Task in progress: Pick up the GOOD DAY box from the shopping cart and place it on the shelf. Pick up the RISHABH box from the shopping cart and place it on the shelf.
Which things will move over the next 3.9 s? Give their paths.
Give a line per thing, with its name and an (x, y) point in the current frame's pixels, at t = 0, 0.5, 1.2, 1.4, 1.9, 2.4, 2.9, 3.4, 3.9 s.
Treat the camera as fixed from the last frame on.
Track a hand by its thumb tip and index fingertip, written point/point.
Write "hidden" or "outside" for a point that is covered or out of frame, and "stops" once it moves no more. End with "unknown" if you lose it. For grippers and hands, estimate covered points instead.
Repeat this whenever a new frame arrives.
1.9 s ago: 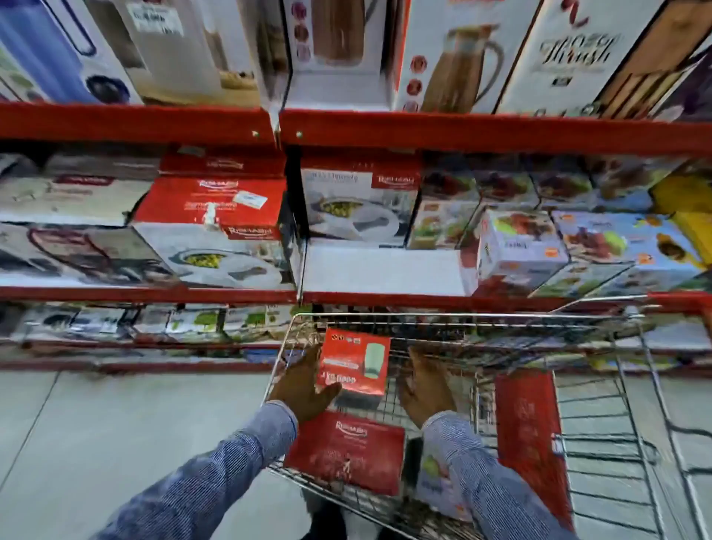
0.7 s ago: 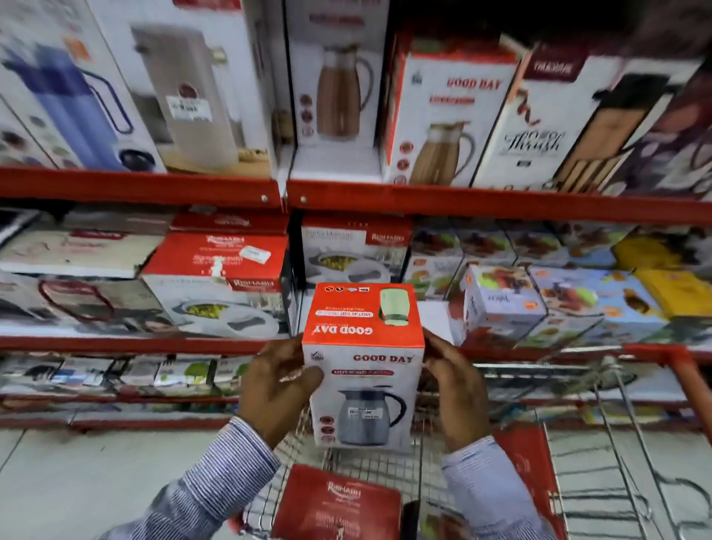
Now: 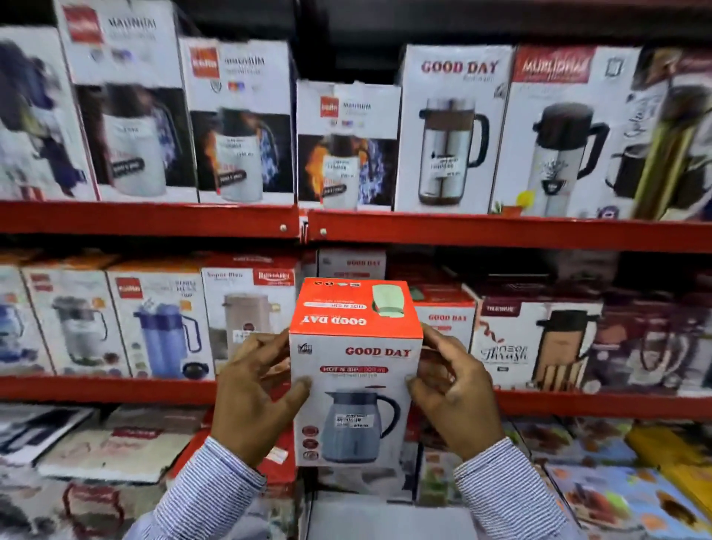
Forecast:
orange and white GOOD DAY box with blue flask picture: (355, 373) (354, 332) (352, 325) (353, 322) (351, 324) (347, 346) stops
left hand: (311, 380)/(310, 337) (305, 334)/(303, 294) (311, 308)/(313, 272) (314, 303)/(316, 267) (314, 316)/(312, 279) (360, 480)/(349, 409) outside outside outside
right hand: (411, 383)/(410, 324) (403, 327)/(405, 274) (394, 309)/(398, 267) (392, 303)/(400, 265) (389, 314)/(389, 275) (405, 459)/(417, 397) outside outside outside

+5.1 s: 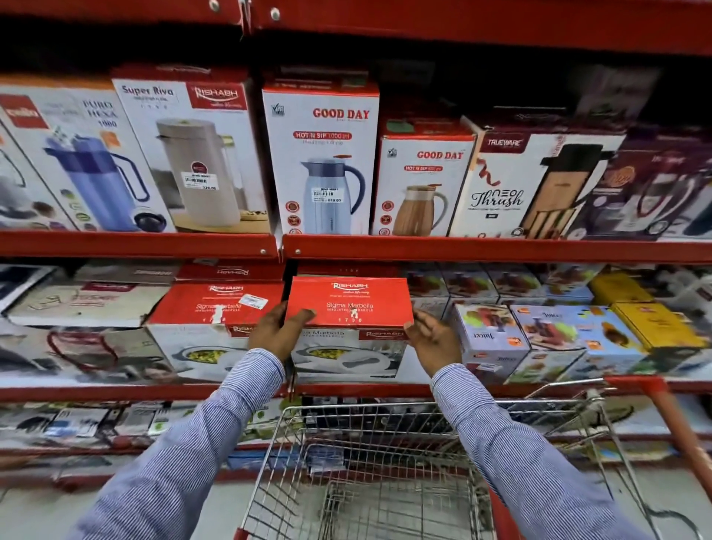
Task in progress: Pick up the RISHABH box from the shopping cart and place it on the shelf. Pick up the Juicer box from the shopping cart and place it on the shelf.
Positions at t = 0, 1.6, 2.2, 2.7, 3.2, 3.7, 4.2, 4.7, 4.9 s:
small lavender Juicer box: hidden outside (455, 508) (455, 391) (456, 343) (451, 338) (446, 334) (444, 330) (450, 333)
left hand: (314, 305)/(303, 302) outside (424, 503)/(425, 506) (431, 397)/(419, 371) (426, 350)/(416, 323) (422, 360)/(416, 330) (427, 359)/(419, 341) (438, 367)/(420, 338) (442, 347)/(443, 314)
right hand: (402, 324)/(408, 310) outside (472, 491)/(472, 502) (477, 410)/(477, 371) (482, 355)/(482, 321) (468, 359)/(472, 327) (455, 361)/(459, 344) (461, 364)/(462, 332) (462, 354)/(462, 302)

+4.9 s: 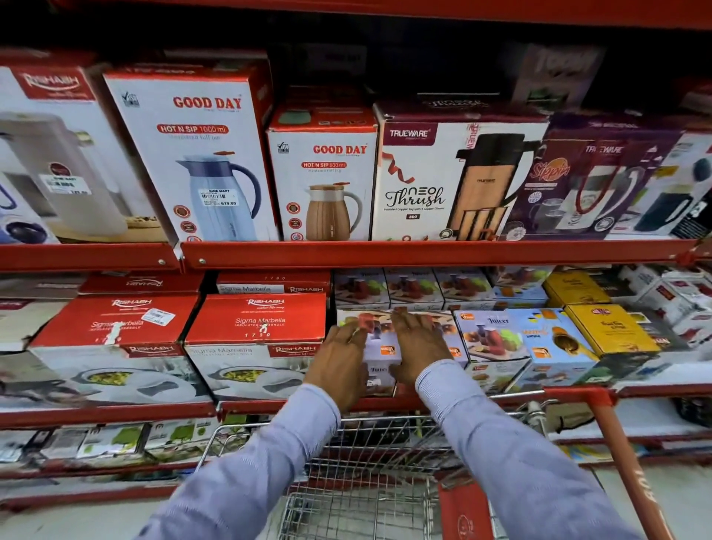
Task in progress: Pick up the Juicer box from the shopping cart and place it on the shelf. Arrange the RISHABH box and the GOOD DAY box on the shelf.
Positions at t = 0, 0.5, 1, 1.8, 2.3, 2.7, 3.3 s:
red and white RISHABH casserole box: (257, 345) (257, 345) (257, 345) (257, 345) (262, 348) (264, 349) (243, 353)
small lavender Juicer box: (370, 349) (376, 349) (375, 350) (339, 353) stops
left hand: (363, 364)/(368, 326) (350, 373)/(366, 320) (355, 371)/(368, 318) (219, 383)/(215, 372) (213, 394)/(200, 371) (209, 401)/(199, 367) (171, 327)/(174, 316)
right hand: (391, 369)/(395, 311) (394, 372)/(388, 309) (397, 369)/(391, 311) (325, 373)/(341, 342) (337, 396)/(331, 359) (338, 399)/(337, 358) (321, 318)/(324, 297)

